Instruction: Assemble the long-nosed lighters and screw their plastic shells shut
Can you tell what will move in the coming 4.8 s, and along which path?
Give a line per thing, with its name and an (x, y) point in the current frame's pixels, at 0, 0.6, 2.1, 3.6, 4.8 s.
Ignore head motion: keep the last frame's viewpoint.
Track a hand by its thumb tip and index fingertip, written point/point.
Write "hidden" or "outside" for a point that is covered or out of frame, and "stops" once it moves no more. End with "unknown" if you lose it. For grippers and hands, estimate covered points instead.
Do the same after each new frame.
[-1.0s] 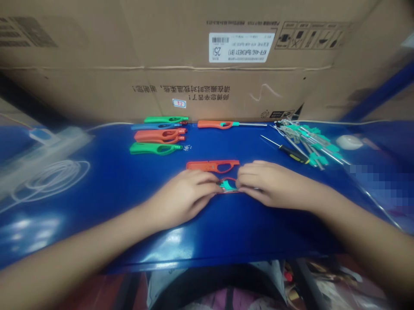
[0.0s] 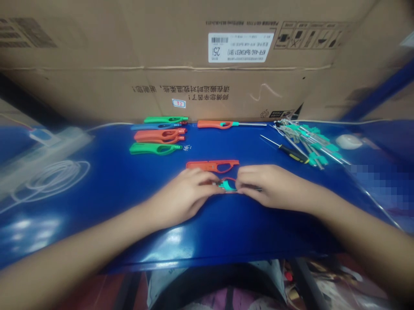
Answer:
orange plastic shell half: (212, 165) (212, 165) (218, 175) (217, 183) (219, 180)
left hand: (211, 193)/(227, 193) (213, 192)/(225, 193) (206, 180)/(216, 165) (204, 193)/(208, 185) (213, 191)/(212, 178)
right hand: (241, 190)/(242, 195) (241, 189)/(242, 191) (238, 166)/(231, 165) (232, 189)/(225, 179) (235, 178)/(231, 177)

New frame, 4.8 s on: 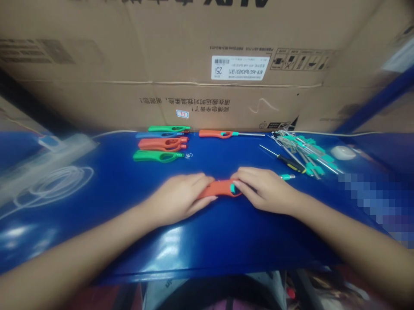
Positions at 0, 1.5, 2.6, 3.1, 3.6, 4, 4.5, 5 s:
orange long-nosed lighter: (224, 189) (221, 184) (217, 186) (222, 185) (225, 180) (226, 181) (224, 185) (225, 186)
orange plastic shell half: (220, 188) (217, 184) (211, 186) hidden hidden hidden hidden hidden
black and yellow screwdriver: (286, 160) (286, 160) (286, 160) (286, 160) (271, 150) (271, 156) (226, 167) (224, 166)
left hand: (215, 199)/(213, 186) (207, 190)/(200, 190) (208, 195)/(195, 200) (213, 190)/(210, 183) (206, 189)/(209, 177) (207, 191)/(210, 179) (211, 194)/(214, 182) (211, 194)/(214, 182)
right hand: (235, 186)/(232, 185) (236, 189)/(240, 182) (237, 188)/(233, 186) (242, 183)/(243, 182) (264, 165)/(262, 159) (273, 161)/(268, 158) (231, 172)/(226, 164) (230, 170)/(226, 163)

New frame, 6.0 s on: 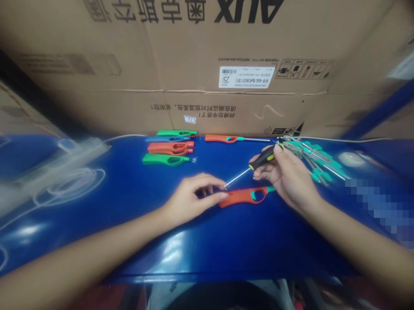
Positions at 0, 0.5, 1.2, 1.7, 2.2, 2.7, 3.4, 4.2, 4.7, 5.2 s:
orange long-nosed lighter: (245, 195) (244, 196) (239, 199) (242, 198) (245, 196) (241, 197) (240, 197) (238, 199) (235, 201) (241, 205)
black and yellow screwdriver: (257, 163) (254, 164) (250, 179) (254, 176) (260, 168) (254, 174) (246, 178) (242, 176) (241, 179) (245, 177)
left hand: (225, 196)/(226, 188) (223, 194)/(224, 193) (231, 210)/(231, 210) (235, 218)/(231, 209) (229, 204)/(231, 203) (233, 212)/(233, 199) (226, 210)/(232, 194) (227, 210)/(232, 195) (228, 211)/(232, 201) (229, 217)/(239, 203)
right hand: (272, 145)/(266, 155) (268, 148)/(263, 156) (246, 190)/(240, 151) (246, 187)/(256, 147) (257, 173)/(275, 138) (247, 183)/(264, 146) (240, 190)/(254, 155) (237, 189)/(247, 152) (232, 195)/(243, 153) (237, 186)/(246, 151)

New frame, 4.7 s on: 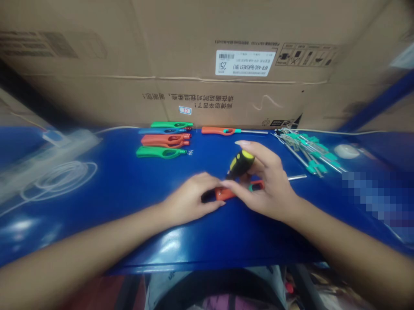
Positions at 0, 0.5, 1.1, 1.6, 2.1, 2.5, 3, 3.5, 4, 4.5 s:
orange long-nosed lighter: (232, 193) (238, 197) (241, 197) (242, 197) (243, 197) (242, 197) (241, 197) (238, 198) (242, 197) (241, 196)
black and yellow screwdriver: (237, 169) (242, 166) (237, 166) (247, 173) (246, 176) (243, 175) (240, 174) (247, 175) (246, 173) (240, 176)
right hand: (228, 186)/(240, 142) (233, 178)/(244, 141) (242, 174)/(233, 141) (242, 177)/(234, 155) (251, 175)/(236, 147) (250, 178)/(235, 145) (242, 179)/(229, 155) (236, 182)/(234, 159) (247, 168)/(240, 146) (250, 177)/(232, 152)

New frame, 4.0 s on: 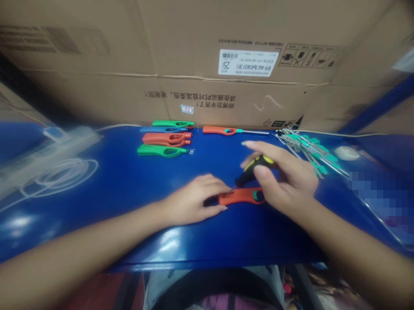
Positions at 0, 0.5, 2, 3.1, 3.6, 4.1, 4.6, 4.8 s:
black and yellow screwdriver: (248, 172) (244, 175) (244, 181) (244, 179) (245, 175) (241, 172) (245, 176) (241, 173)
right hand: (250, 168)/(244, 145) (253, 176)/(236, 151) (247, 192)/(234, 162) (250, 183)/(234, 156) (249, 176)/(238, 151) (249, 176)/(233, 151) (245, 182)/(234, 162) (249, 180)/(233, 154)

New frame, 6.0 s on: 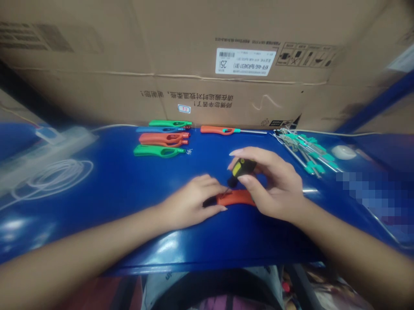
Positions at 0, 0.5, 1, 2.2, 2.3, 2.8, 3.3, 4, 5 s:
orange long-nosed lighter: (239, 197) (228, 199) (224, 201) (231, 187) (231, 188) (231, 171) (225, 148) (224, 134) (225, 134)
black and yellow screwdriver: (238, 171) (237, 173) (237, 183) (274, 145) (277, 147) (285, 142) (280, 136) (276, 136) (275, 136)
left hand: (227, 209)/(232, 196) (227, 209)/(231, 197) (227, 208)/(232, 197) (215, 198)/(221, 182) (218, 196)/(223, 183) (217, 175)/(220, 169) (213, 150)/(213, 147) (214, 138)/(218, 132) (214, 140)/(220, 130)
right hand: (240, 179)/(231, 156) (233, 191)/(227, 151) (222, 193)/(225, 168) (266, 148)/(263, 148) (271, 150)/(266, 150) (284, 162)/(276, 156) (280, 150)/(270, 145) (275, 152)/(269, 146) (274, 151)/(267, 143)

